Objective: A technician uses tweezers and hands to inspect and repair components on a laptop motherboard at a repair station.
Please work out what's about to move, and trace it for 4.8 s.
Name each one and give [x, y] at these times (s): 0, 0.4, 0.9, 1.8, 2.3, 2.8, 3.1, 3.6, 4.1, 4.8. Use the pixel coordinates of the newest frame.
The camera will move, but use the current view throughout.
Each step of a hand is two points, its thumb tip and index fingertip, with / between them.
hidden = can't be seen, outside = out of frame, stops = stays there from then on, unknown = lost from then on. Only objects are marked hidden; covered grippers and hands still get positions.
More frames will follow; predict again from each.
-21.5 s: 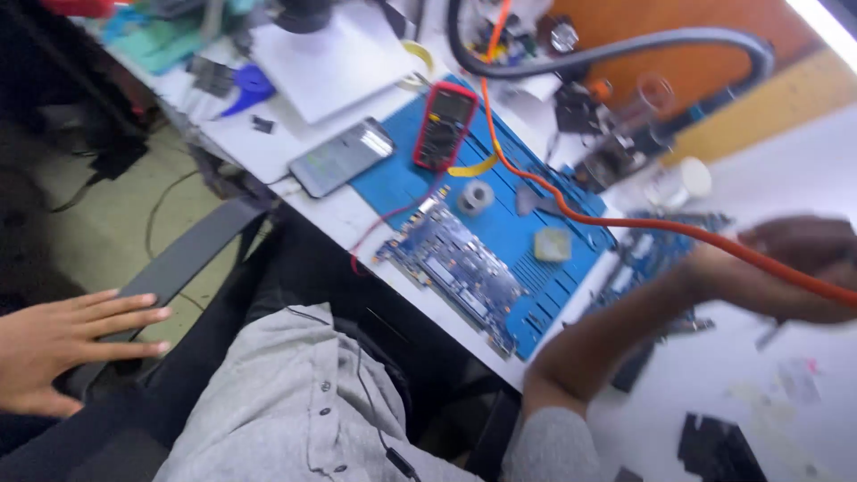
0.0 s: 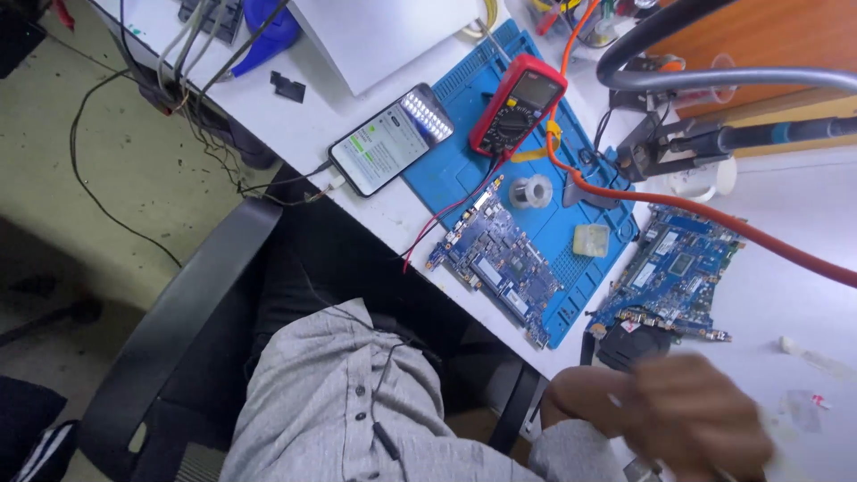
metal tweezers: hidden [441, 130] [454, 110] [449, 118] [452, 142] [464, 173] [475, 186] [464, 245] [450, 282] [423, 291]
black wired earphones: hidden [286, 395] [323, 352] [348, 342] [337, 350] [352, 354] [360, 350] [364, 326] [371, 321] [382, 316]
left hand: outside/[207, 465] [311, 376]/[306, 375] [319, 342]/[313, 338] [338, 334]/[323, 334] [328, 344]/[306, 347] [342, 346]/[323, 349] [349, 344]/[333, 348] [352, 333]/[330, 336] [359, 331]/[343, 336] [364, 335]/[348, 341]
right hand: [605, 405]/[609, 421] [429, 129]/[424, 115] [437, 110]/[439, 103] [439, 113]/[433, 116] [437, 140]/[434, 137] [447, 172]/[442, 167] [456, 185]/[452, 178] [445, 254]/[431, 249] [417, 291]/[400, 287] [387, 322]/[385, 296]

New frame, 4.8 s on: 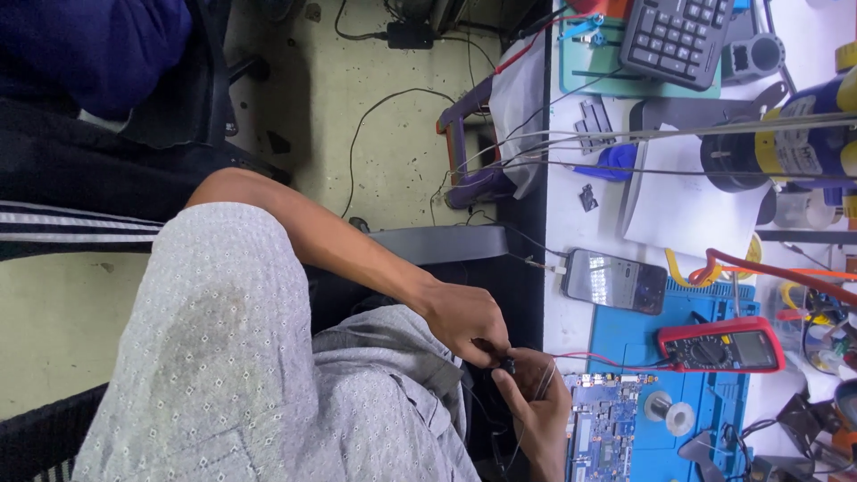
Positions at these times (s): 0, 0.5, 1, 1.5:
metal tweezers: [544, 380] [534, 381] [515, 375] [529, 386]
black wired earphones: [506, 364] [503, 377] [486, 385] [501, 391]
left hand: [493, 362]/[475, 354] [460, 340]/[459, 336] [437, 302]/[444, 298] [392, 283]/[406, 280]
right hand: [498, 373]/[510, 354] [499, 369]/[502, 365] [485, 376]/[476, 369] [503, 392]/[484, 382]

